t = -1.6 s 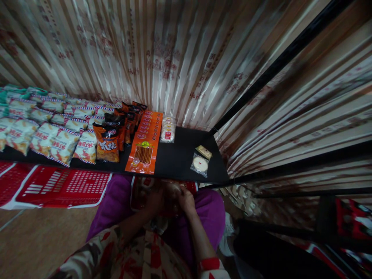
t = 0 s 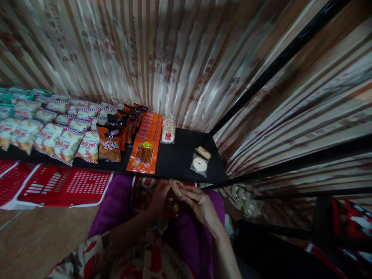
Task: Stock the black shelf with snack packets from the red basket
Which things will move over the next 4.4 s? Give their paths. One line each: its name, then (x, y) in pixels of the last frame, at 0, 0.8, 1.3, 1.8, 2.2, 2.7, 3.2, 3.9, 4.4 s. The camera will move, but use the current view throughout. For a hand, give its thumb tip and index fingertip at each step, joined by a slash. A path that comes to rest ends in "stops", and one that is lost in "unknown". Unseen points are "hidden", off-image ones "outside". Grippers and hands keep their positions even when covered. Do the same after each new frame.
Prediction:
round white rice cracker packet with red label: (176, 187) (174, 182) (172, 181) (171, 180) (171, 180) (170, 179) (171, 175) (174, 168) (172, 160)
left hand: (172, 183)/(173, 186) (169, 174)/(167, 175) (167, 178)/(167, 172) (168, 179)/(168, 176) (171, 182)/(168, 178) (171, 187)/(168, 182) (173, 185)/(170, 180) (166, 180)/(165, 172) (165, 173)/(164, 160)
right hand: (181, 196)/(177, 191) (183, 192)/(174, 188) (184, 189)/(177, 185) (181, 185)/(178, 181) (182, 179)/(179, 176) (180, 175)/(181, 170) (183, 172)/(177, 172) (181, 168)/(180, 167) (179, 160)/(178, 159)

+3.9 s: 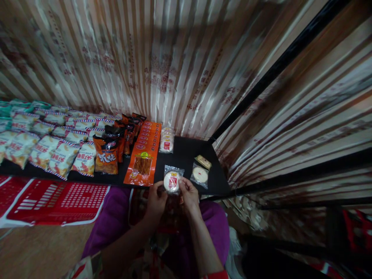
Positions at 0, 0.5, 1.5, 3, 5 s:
round white rice cracker packet with red label: (173, 181) (171, 172) (170, 157) (168, 151) (167, 151)
left hand: (164, 193)/(164, 184) (163, 185)/(162, 172) (166, 166)/(166, 157) (167, 164)/(166, 154) (172, 207)/(171, 201)
right hand: (179, 180)/(179, 179) (177, 172)/(177, 169) (176, 155)/(175, 154) (173, 153)/(175, 150) unknown

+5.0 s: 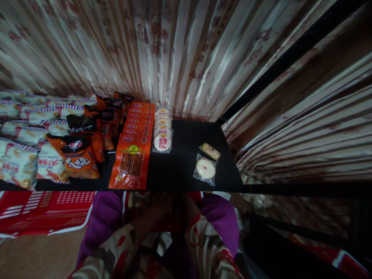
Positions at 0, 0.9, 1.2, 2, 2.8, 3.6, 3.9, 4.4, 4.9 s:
left hand: (173, 202)/(172, 194) (170, 206)/(168, 192) (164, 205)/(166, 195) unknown

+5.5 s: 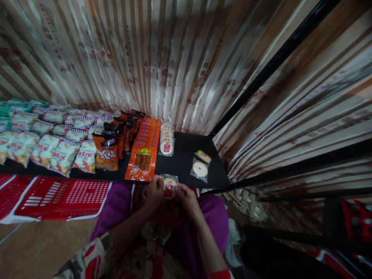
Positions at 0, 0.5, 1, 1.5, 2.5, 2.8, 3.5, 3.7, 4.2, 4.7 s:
round white rice cracker packet with red label: (169, 186) (170, 181) (171, 175) (170, 171) (169, 160) (168, 157) (168, 154) stops
left hand: (161, 179)/(163, 180) (163, 180)/(163, 173) (164, 180)/(164, 170) (165, 179)/(165, 169) (166, 168)/(164, 158) (166, 165)/(165, 155) (166, 162)/(165, 152) (165, 162)/(164, 152) (165, 162)/(165, 152) (167, 166)/(170, 154)
right hand: (176, 187)/(172, 186) (176, 182)/(174, 182) (177, 175)/(174, 175) (175, 170)/(174, 170) (174, 159)/(173, 158) (174, 156)/(173, 154) (174, 153)/(174, 150) stops

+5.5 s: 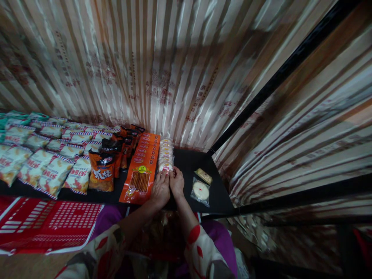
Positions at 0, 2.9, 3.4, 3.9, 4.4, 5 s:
left hand: (165, 186)/(168, 173) (163, 233)/(164, 216) (162, 229)/(164, 217) (164, 227)/(160, 215) (161, 230)/(160, 228) (164, 237)/(170, 226)

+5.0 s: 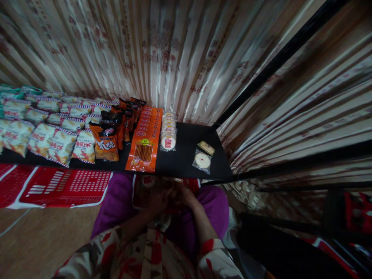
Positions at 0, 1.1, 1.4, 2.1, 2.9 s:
round white rice cracker packet with red label: (173, 188) (170, 188) (170, 189) (173, 184) (171, 181)
left hand: (168, 197)/(174, 189) (164, 191)/(167, 186) (164, 190)/(166, 186) (168, 185)/(166, 181) (167, 183)/(165, 182)
right hand: (179, 198)/(173, 183) (173, 188)/(174, 190) (174, 188)/(176, 190) (179, 186)/(178, 186) (174, 188)/(168, 184)

